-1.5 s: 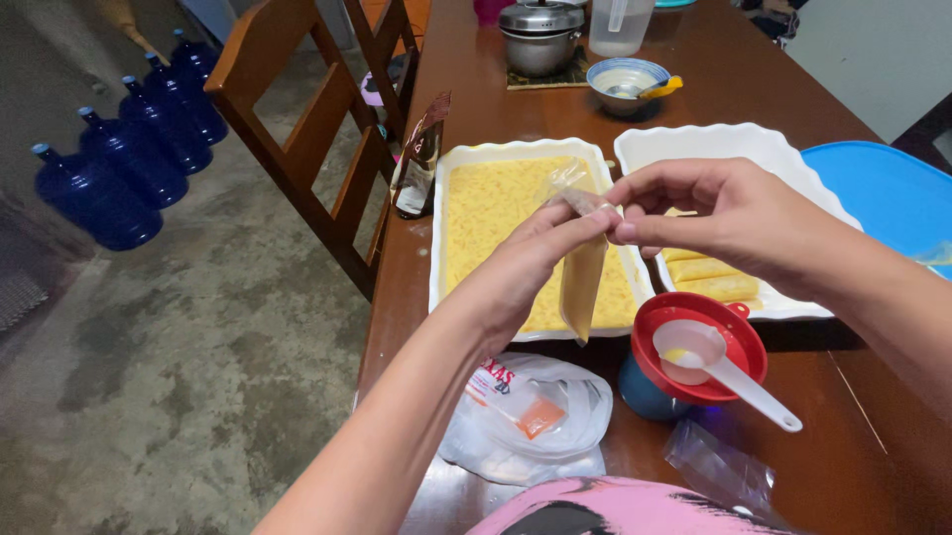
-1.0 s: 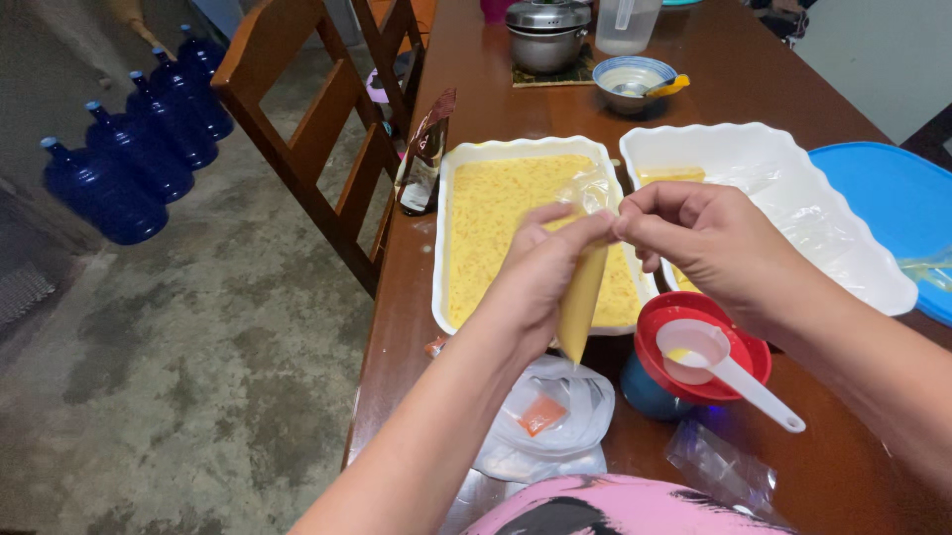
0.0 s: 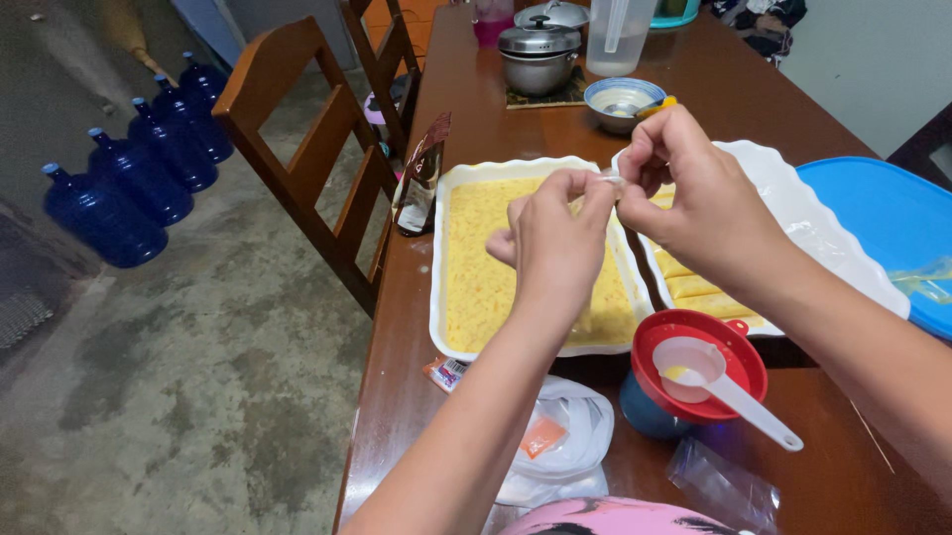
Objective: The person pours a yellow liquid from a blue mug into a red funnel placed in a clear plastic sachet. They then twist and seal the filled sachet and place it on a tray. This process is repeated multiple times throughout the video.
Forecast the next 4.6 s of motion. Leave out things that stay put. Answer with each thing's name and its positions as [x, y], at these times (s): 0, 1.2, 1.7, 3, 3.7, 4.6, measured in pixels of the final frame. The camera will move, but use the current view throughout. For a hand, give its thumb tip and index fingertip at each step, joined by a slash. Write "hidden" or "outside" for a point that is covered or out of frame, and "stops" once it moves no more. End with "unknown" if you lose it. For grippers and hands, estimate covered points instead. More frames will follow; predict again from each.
sachet filled with yellow mixture: [611, 181] [600, 168] [628, 217] [676, 247] stops
clear plastic sachet: [724, 481] [724, 481] [724, 481] [724, 481] [635, 458] [484, 366]
left hand: [609, 187]/[599, 196] [630, 146]/[628, 143] [650, 205]/[661, 227] [565, 303]/[545, 288] [598, 376]/[606, 370] [405, 372]/[425, 381]
right hand: [619, 195]/[643, 163] [638, 113]/[640, 112] [703, 71]/[690, 71] [719, 224]/[734, 220] [645, 448]/[643, 463] [605, 320]/[610, 339]

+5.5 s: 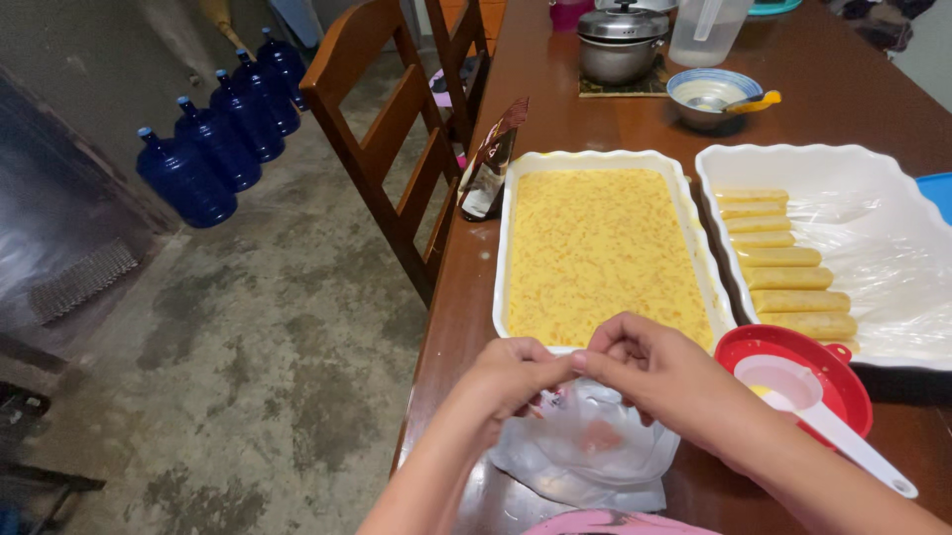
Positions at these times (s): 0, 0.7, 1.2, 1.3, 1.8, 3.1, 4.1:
clear plastic sachet: [573, 401] [633, 411] [617, 412] [616, 408] [638, 390] [637, 384] [660, 432]
red funnel: [794, 386] [794, 386] [794, 386] [794, 386] [794, 386] [794, 386] [743, 337]
white plastic measuring scoop: [803, 406] [803, 406] [803, 406] [803, 406] [803, 406] [803, 406] [771, 349]
left hand: [580, 362]/[562, 377] [618, 359]/[614, 373] [616, 351]/[610, 370] [613, 354]/[611, 372] [628, 356]/[615, 374] [651, 385]/[644, 372] [679, 404]/[680, 381]
right hand: [583, 362]/[594, 368] [632, 363]/[632, 381] [629, 359]/[626, 375] [628, 362]/[630, 380] [647, 355]/[636, 361] [825, 343]/[849, 332] [774, 316]/[760, 328]

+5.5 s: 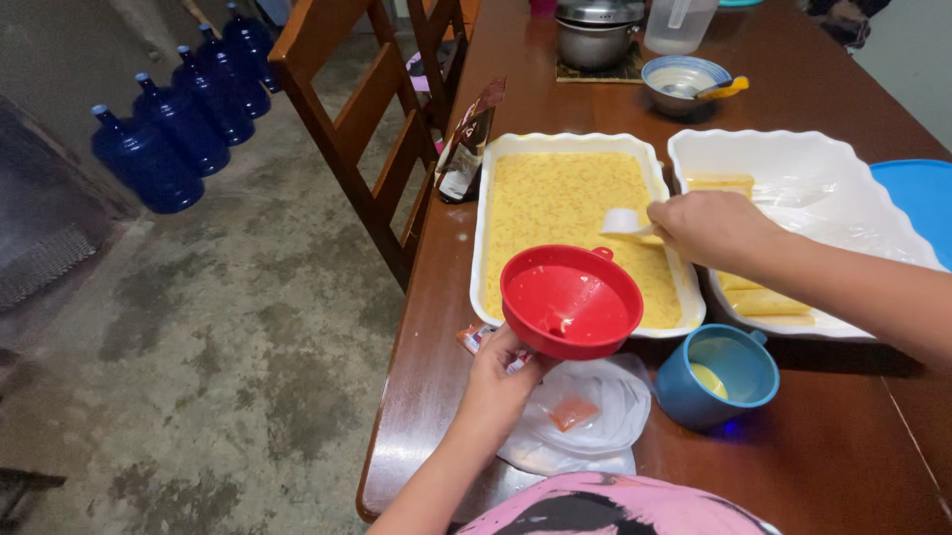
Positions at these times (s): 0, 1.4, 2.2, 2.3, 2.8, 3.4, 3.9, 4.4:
clear plastic sachet: [558, 386] [578, 371] [592, 365] [590, 360] [593, 336] [596, 339] [603, 338] [607, 338]
red funnel: [571, 302] [586, 280] [608, 274] [611, 268] [626, 224] [643, 219] [656, 215] [681, 212]
white plastic measuring scoop: [637, 226] [652, 213] [648, 218] [655, 209] [675, 181] [662, 222] [670, 216] [700, 212]
left hand: [555, 358]/[557, 335] [570, 326]/[574, 319] [583, 325]/[588, 302] [584, 320]/[590, 298] [601, 287]/[599, 263] [607, 287]/[614, 259] [621, 289]/[627, 277] [628, 281]/[637, 274]
right hand: [658, 233]/[671, 229] [725, 217]/[737, 233] [748, 266]/[758, 244] [757, 262]/[769, 242] [786, 219]/[791, 200] [750, 126]/[716, 140] [704, 170]/[686, 166] [722, 169]/[710, 173]

